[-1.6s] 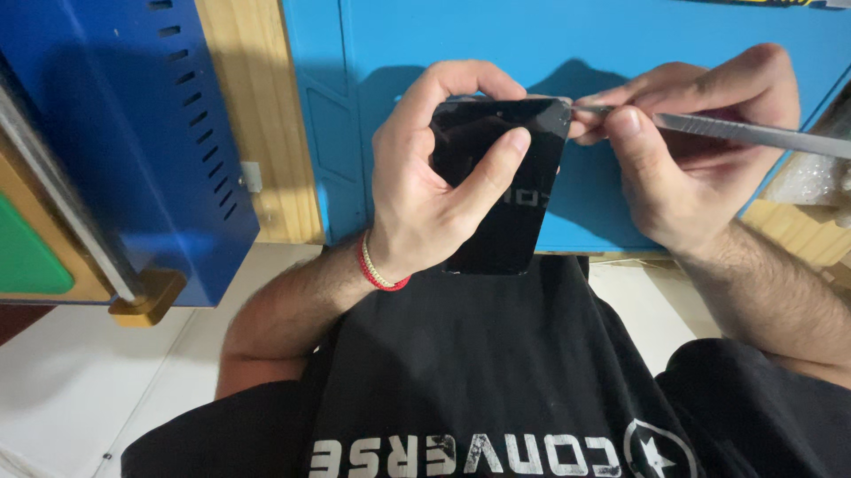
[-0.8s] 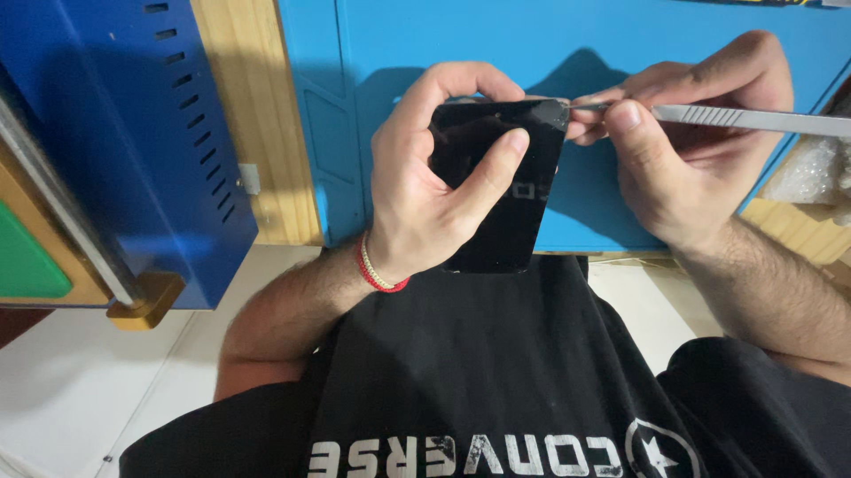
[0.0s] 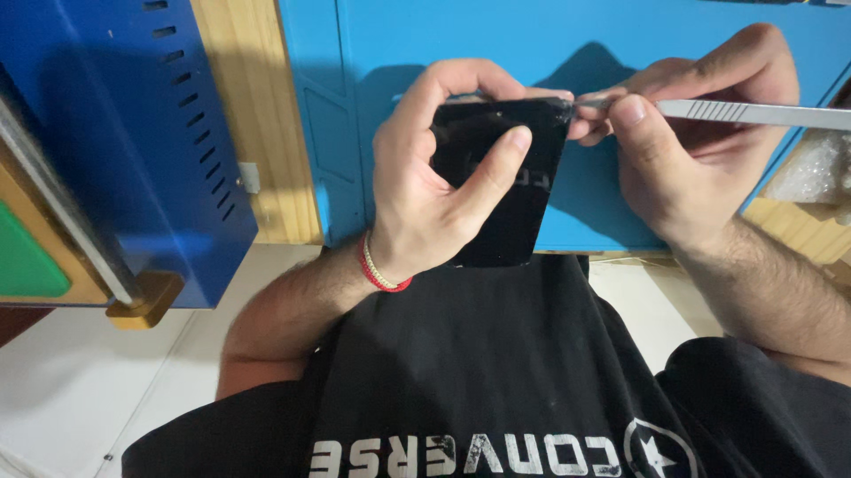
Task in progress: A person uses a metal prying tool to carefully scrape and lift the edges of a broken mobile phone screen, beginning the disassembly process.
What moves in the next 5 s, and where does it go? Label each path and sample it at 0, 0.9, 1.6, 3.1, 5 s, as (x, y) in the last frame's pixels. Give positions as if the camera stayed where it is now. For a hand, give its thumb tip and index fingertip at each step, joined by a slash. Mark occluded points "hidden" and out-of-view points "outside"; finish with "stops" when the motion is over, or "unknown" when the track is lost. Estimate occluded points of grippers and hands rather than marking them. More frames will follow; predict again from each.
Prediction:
black cracked smartphone: (497, 183) (496, 185) (496, 186) (492, 195) (463, 209)
metal scalpel prying tool: (745, 113) (743, 114) (745, 115) (715, 107) hidden
left hand: (527, 125)/(512, 95) (527, 128)/(515, 98) (527, 130)/(512, 101) (538, 144)/(529, 116) (505, 157)/(504, 126)
right hand: (625, 101)/(682, 91) (621, 101)/(679, 90) (616, 102)/(673, 92) (588, 122)/(600, 102) unknown

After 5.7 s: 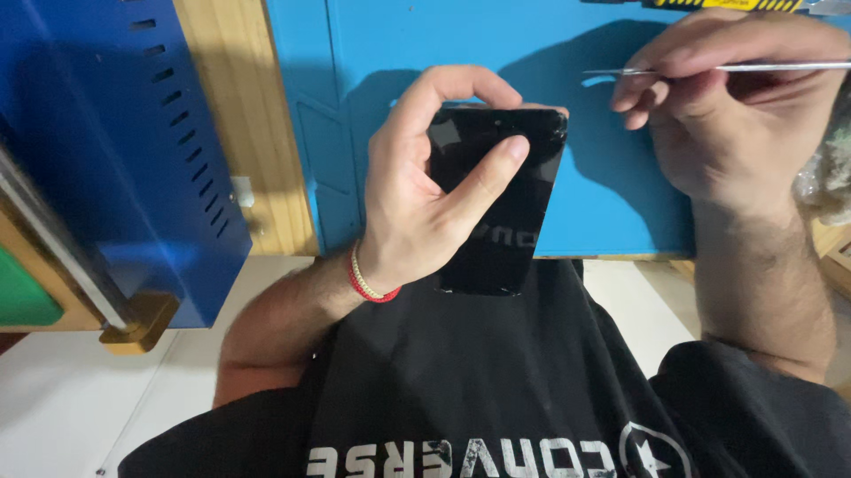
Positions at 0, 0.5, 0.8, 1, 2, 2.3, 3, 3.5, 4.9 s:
metal scalpel prying tool: (738, 68) (713, 68) (715, 68) (710, 71) (710, 74) (709, 89) (720, 93) (690, 193) (654, 227)
left hand: (521, 138)/(506, 105) (523, 140)/(509, 113) (522, 136)/(511, 111) (523, 137)/(511, 112) (529, 152)/(516, 123) (530, 154)/(520, 127) (532, 152)/(522, 126) (513, 132)/(504, 107) (515, 130)/(503, 102)
right hand: (648, 97)/(650, 66) (637, 102)/(629, 86) (616, 99)/(614, 93) (613, 105)/(624, 90) (614, 116)/(634, 104) (624, 130)/(627, 124) (635, 144)/(633, 137) (617, 129)/(595, 166) (592, 141)/(600, 153)

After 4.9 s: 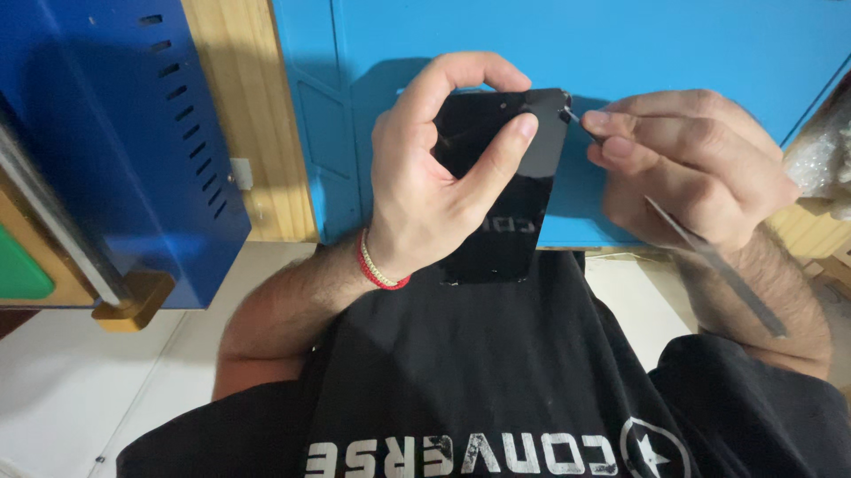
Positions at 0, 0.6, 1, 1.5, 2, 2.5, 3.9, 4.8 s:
black cracked smartphone: (495, 186) (492, 197) (479, 203) (481, 203) (493, 204) (489, 204) (494, 193) (490, 201)
metal scalpel prying tool: (669, 219) (741, 59) (669, 34) (635, 73) outside outside (730, 70) (725, 76)
left hand: (528, 117)/(517, 89) (540, 135)/(534, 108) (532, 144)/(525, 117) (529, 139)/(524, 113) (538, 141)/(532, 114) (536, 141)/(529, 118) (537, 133)/(530, 106) (542, 138)/(531, 114)
right hand: (607, 130)/(615, 143) (624, 20)/(639, 36) outside/(601, 1) (605, 32)/(599, 41) outside/(655, 29) outside/(665, 19) (640, 108)/(651, 90) (627, 114)/(632, 113)

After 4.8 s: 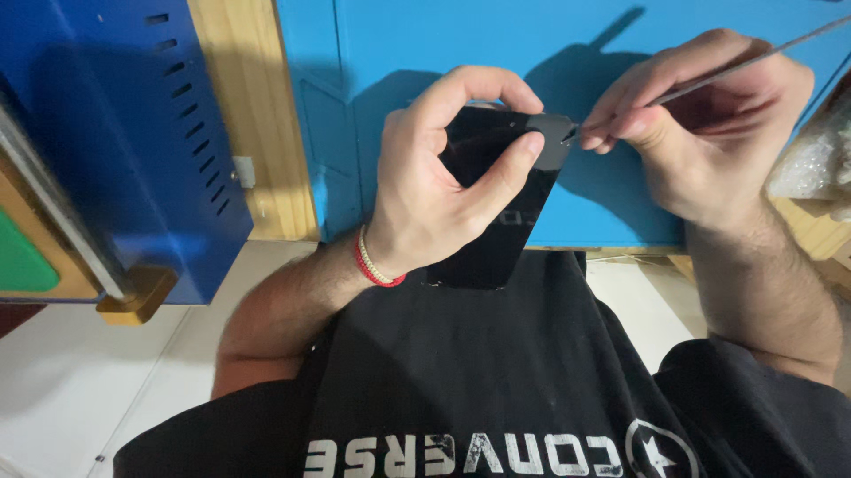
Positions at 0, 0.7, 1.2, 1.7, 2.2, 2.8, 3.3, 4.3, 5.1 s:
black cracked smartphone: (487, 198) (484, 201) (485, 204) (486, 205) (486, 205) (486, 206) (482, 207) (484, 209) (492, 216)
metal scalpel prying tool: (718, 73) (716, 81) (696, 80) (701, 77) (702, 71) (699, 83) (707, 96) (717, 95) (690, 130)
left hand: (538, 135)/(527, 111) (540, 139)/(534, 118) (540, 146)/(540, 128) (541, 147)/(539, 128) (538, 145)/(535, 124) (539, 147)/(538, 128) (538, 148)/(541, 130) (541, 155)/(549, 134) (551, 166)/(565, 135)
right hand: (622, 111)/(628, 112) (621, 117)/(625, 123) (618, 123)/(623, 121) (622, 122)/(627, 121) (625, 107)/(632, 110) (618, 122)/(627, 117) (611, 137)/(612, 141) (624, 147)/(617, 147) (619, 167)/(601, 171)

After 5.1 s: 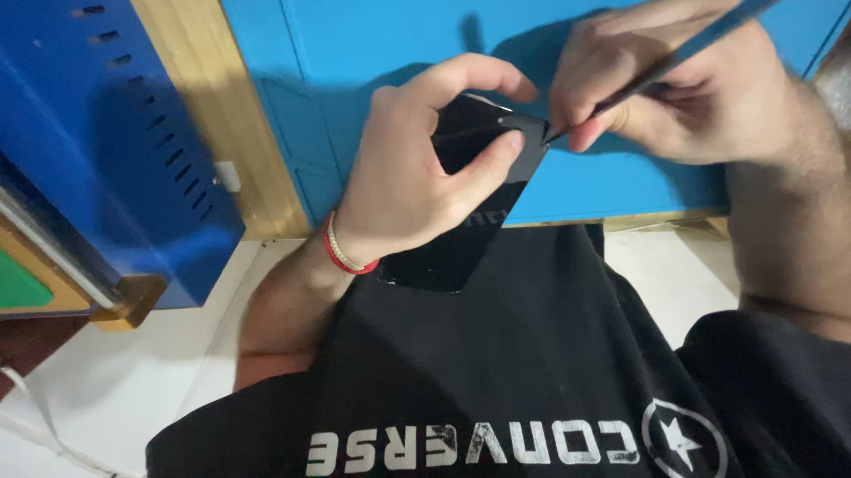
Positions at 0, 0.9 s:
black cracked smartphone: (459, 194) (476, 225)
metal scalpel prying tool: (662, 68) (694, 130)
left hand: (515, 132)/(523, 95) (539, 174)/(554, 135)
right hand: (585, 123)/(572, 131) (605, 195)/(585, 184)

